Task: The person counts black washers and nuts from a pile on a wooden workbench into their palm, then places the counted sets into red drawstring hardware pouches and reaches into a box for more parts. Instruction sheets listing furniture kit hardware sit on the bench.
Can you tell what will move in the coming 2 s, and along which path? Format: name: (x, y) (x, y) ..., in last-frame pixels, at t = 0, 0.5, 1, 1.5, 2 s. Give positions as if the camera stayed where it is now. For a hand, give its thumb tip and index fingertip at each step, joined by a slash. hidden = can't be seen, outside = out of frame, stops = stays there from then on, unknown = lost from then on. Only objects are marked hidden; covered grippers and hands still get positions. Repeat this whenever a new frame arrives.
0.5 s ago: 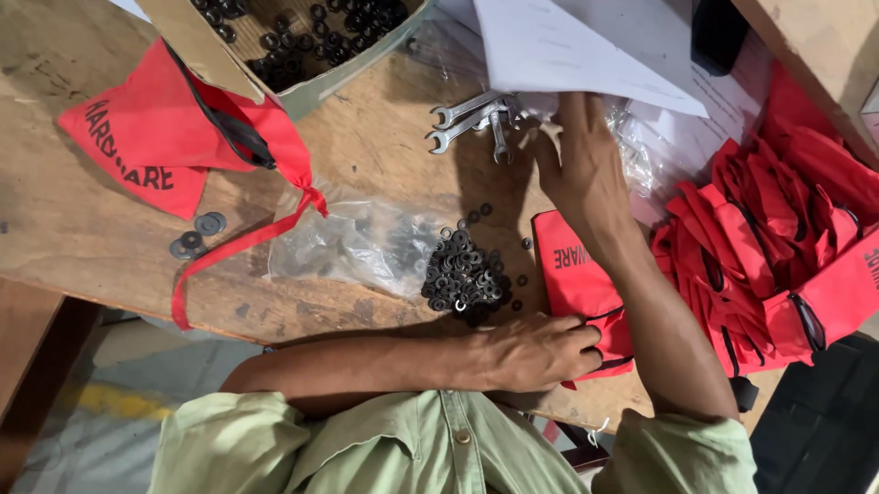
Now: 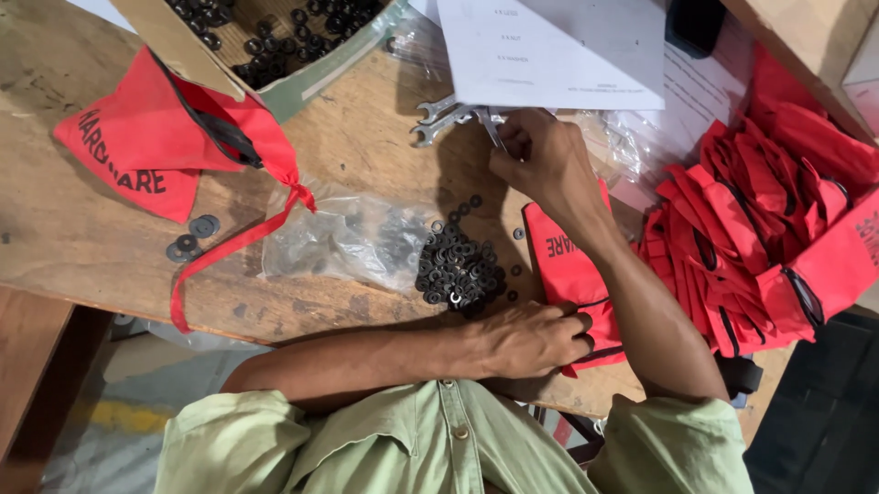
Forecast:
small silver wrench: (490, 129) (692, 286) (655, 302) hidden hidden
red hardware pouch: (566, 261) (615, 219) (623, 225) (632, 225) (595, 225)
left hand: (553, 359)/(565, 347) (620, 320)/(622, 298) (629, 283)/(630, 275) (649, 272)/(654, 261) (596, 287)/(599, 280)
right hand: (503, 156)/(510, 141) (720, 311)/(717, 298) (667, 319)/(657, 305) (664, 289)/(685, 254) (688, 269)/(693, 248)

